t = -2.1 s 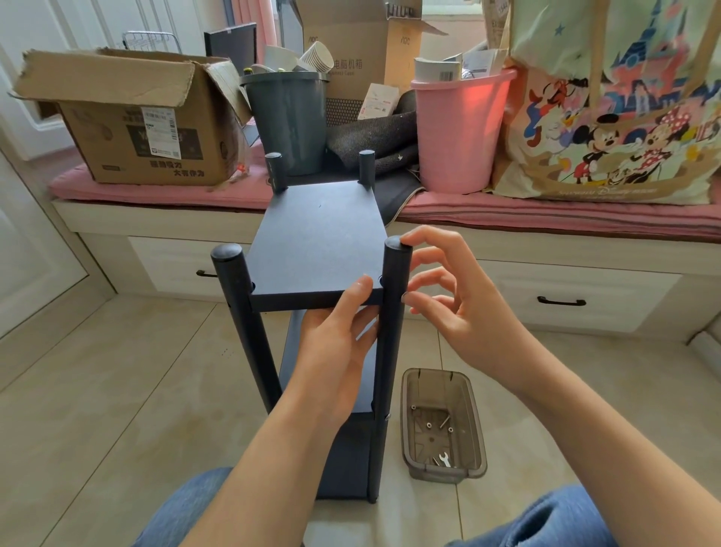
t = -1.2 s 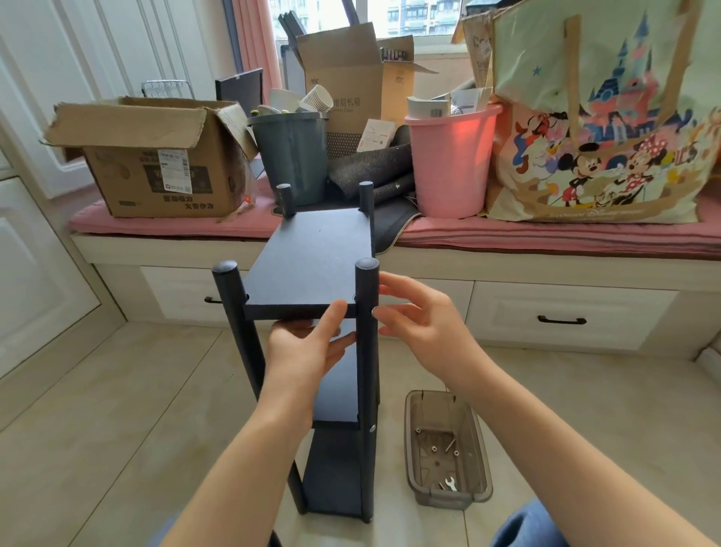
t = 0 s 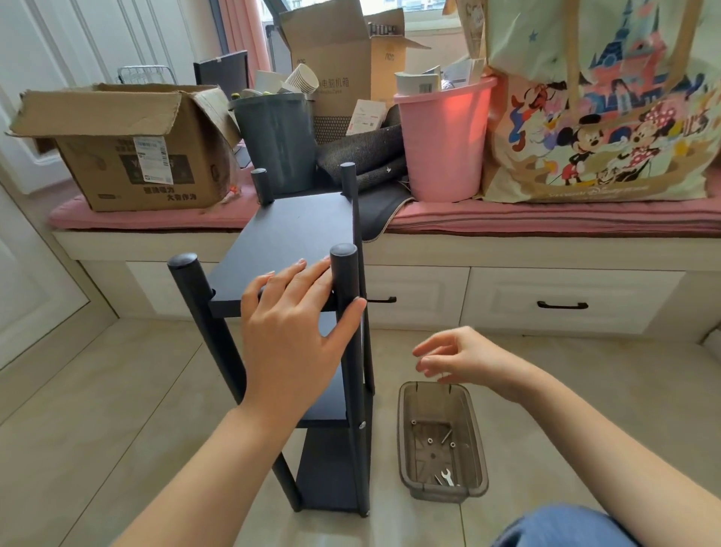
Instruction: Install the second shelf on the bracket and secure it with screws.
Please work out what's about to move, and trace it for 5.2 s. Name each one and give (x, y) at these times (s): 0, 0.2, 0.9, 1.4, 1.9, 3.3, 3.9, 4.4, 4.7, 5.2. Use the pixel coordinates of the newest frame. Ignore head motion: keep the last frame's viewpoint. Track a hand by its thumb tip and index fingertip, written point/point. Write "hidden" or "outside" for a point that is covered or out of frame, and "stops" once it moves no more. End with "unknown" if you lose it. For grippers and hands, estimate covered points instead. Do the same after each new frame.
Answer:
black three-tier shelf rack: (310, 361) (322, 352) (344, 325) (348, 323) (320, 348) (111, 398) (169, 433) (195, 443) (202, 444) (195, 443)
left hand: (356, 295)/(332, 270) (362, 292)/(336, 272) (368, 286)/(341, 278) (370, 286)/(345, 281) (372, 292)/(351, 278) outside/(20, 341) (28, 526)/(48, 508) outside/(84, 543) outside outside/(71, 515)
right hand: (418, 362)/(412, 355) (437, 398)/(431, 396) (432, 435)/(427, 439) (417, 425)/(411, 433) (404, 388)/(405, 388) (147, 364)/(146, 378) (145, 459)/(152, 469) (166, 480)/(169, 489) (168, 488)/(173, 497) (158, 501)/(160, 502)

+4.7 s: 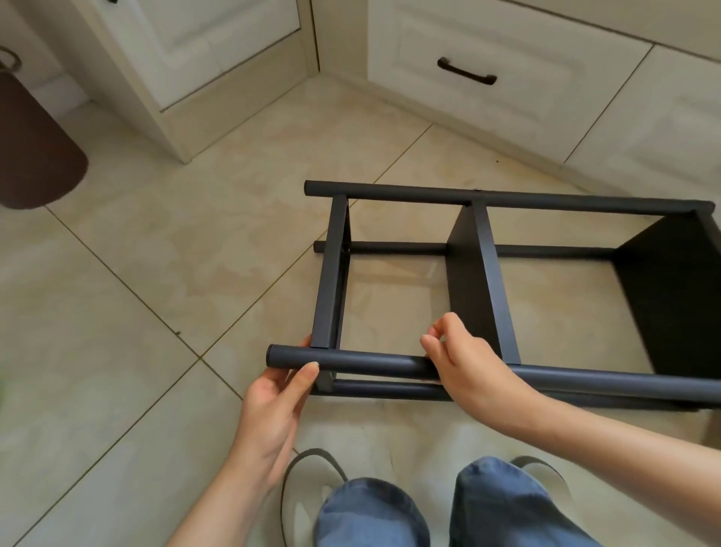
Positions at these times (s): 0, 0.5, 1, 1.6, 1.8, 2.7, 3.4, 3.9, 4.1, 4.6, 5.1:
black three-tier shelf rack: (482, 299) (474, 292) (472, 279) (470, 283) (468, 281) (463, 276) stops
left hand: (312, 373)/(312, 351) (324, 364)/(308, 300) (324, 369)/(350, 292) (321, 387)/(335, 329) stops
right hand: (422, 332)/(428, 348) (395, 333)/(402, 338) (362, 336)/(362, 338) (360, 356)/(359, 361) (361, 347)/(352, 359) (316, 363)/(323, 361) (313, 366)/(322, 371) (316, 366)/(322, 373) (314, 369)/(319, 371) (314, 364)/(321, 367) (317, 367)/(325, 371)

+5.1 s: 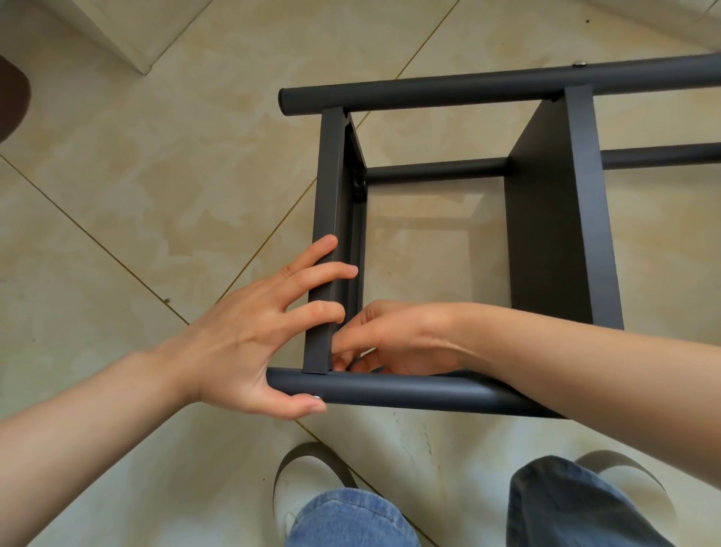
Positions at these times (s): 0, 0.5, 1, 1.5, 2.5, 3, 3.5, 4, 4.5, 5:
left hand: (336, 396)/(348, 318) (335, 398)/(347, 320) (335, 398)/(347, 319) (333, 400)/(346, 320) (333, 399)/(348, 320) (334, 399)/(347, 319) (333, 400)/(346, 321) (334, 401)/(349, 322) (332, 398)/(350, 324) (330, 398)/(359, 302)
right hand: (327, 360)/(337, 372) (326, 359)/(332, 370) (327, 360)/(336, 375) (328, 364)/(339, 373) (325, 360)/(330, 374) (324, 357)/(337, 372) (324, 361)/(338, 374) (326, 362)/(337, 373) (326, 358)/(335, 372) (350, 361)/(333, 361)

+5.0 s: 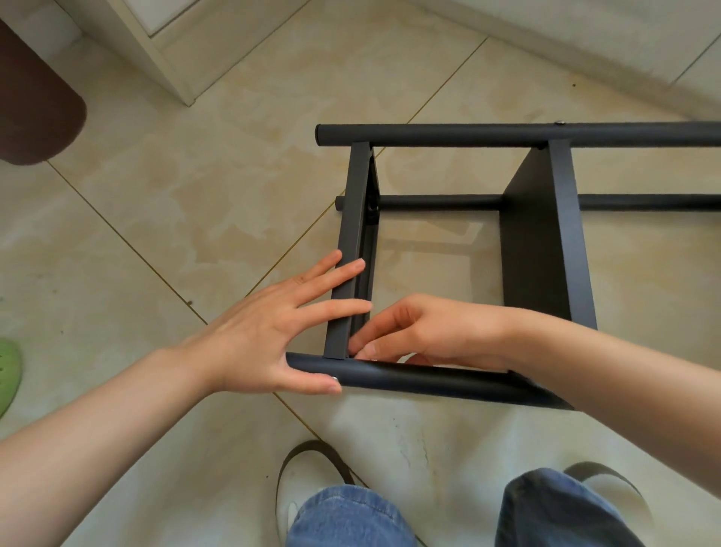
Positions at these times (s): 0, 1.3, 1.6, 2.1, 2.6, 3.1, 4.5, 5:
black three-tier shelf rack: (546, 254) (575, 279) (600, 251) outside hidden hidden hidden hidden
left hand: (343, 384)/(373, 303) (371, 328)/(345, 337) (359, 270)/(336, 284) unknown
right hand: (362, 353)/(346, 355) (507, 371)/(476, 360) (525, 340)/(498, 338) (686, 212)/(600, 153) unknown

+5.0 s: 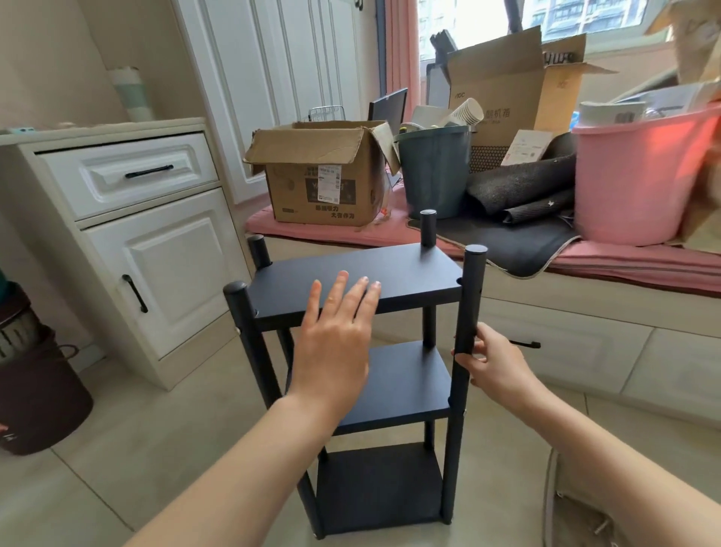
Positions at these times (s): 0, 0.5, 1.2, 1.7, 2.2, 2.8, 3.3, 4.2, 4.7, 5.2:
black three-tier shelf rack: (377, 383) (386, 390) (388, 402) (398, 399) (403, 401) (422, 425) (409, 415) (396, 419) (407, 409) (424, 387)
left hand: (355, 332)/(374, 271) (433, 339)/(441, 291) (413, 310)/(388, 325) (461, 317)/(465, 329) (435, 323)/(452, 342) (398, 314)/(405, 355) (352, 284)/(378, 320) (426, 373)/(437, 318) (429, 351)/(436, 301) (441, 339)/(451, 294)
right hand: (458, 354)/(453, 336) (470, 378)/(467, 347) (460, 406)/(462, 382) (462, 406)/(461, 371) (506, 376)/(504, 356) (487, 381)/(493, 377) (457, 406)/(461, 405) (434, 405)/(441, 398) (444, 390)/(449, 373) (452, 374)/(450, 353)

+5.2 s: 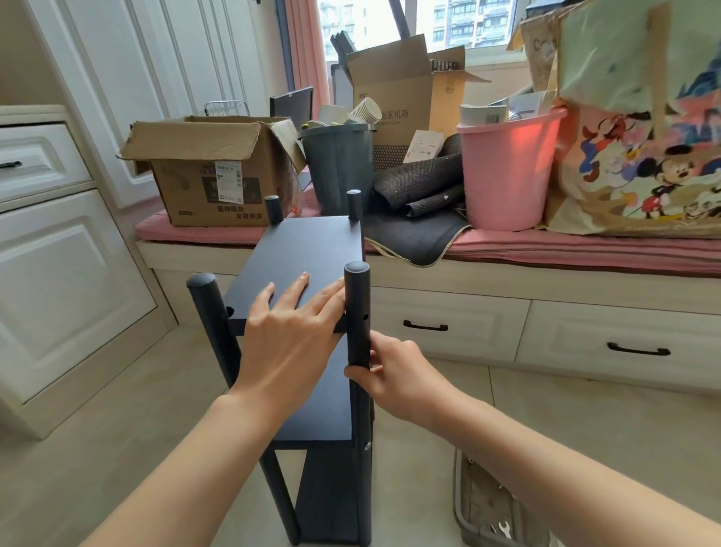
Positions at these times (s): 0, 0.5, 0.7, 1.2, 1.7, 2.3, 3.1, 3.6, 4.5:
black three-tier shelf rack: (315, 383) (333, 377) (340, 379) (356, 379) (357, 382) (364, 379) (341, 385) (324, 386) (324, 376)
translucent gray plastic parts box: (501, 502) (501, 502) (501, 502) (488, 509) (458, 521) stops
long silver screw: (500, 487) (500, 487) (500, 487) (500, 487) hidden hidden hidden (412, 318) (403, 318)
left hand: (330, 332)/(335, 285) (350, 314)/(344, 288) (357, 311)/(353, 291) (358, 311)/(353, 295) (360, 315)/(354, 294) (357, 316)/(353, 301) (366, 329)/(366, 294) (372, 334)/(373, 345) (373, 325)/(367, 305)
right hand: (343, 366)/(341, 345) (435, 413)/(432, 405) (460, 463)/(464, 466) (468, 543)/(443, 531) (469, 527)/(463, 530) (465, 522)/(460, 524) (414, 443)/(415, 439) (418, 322)/(422, 322) (419, 332)/(422, 327)

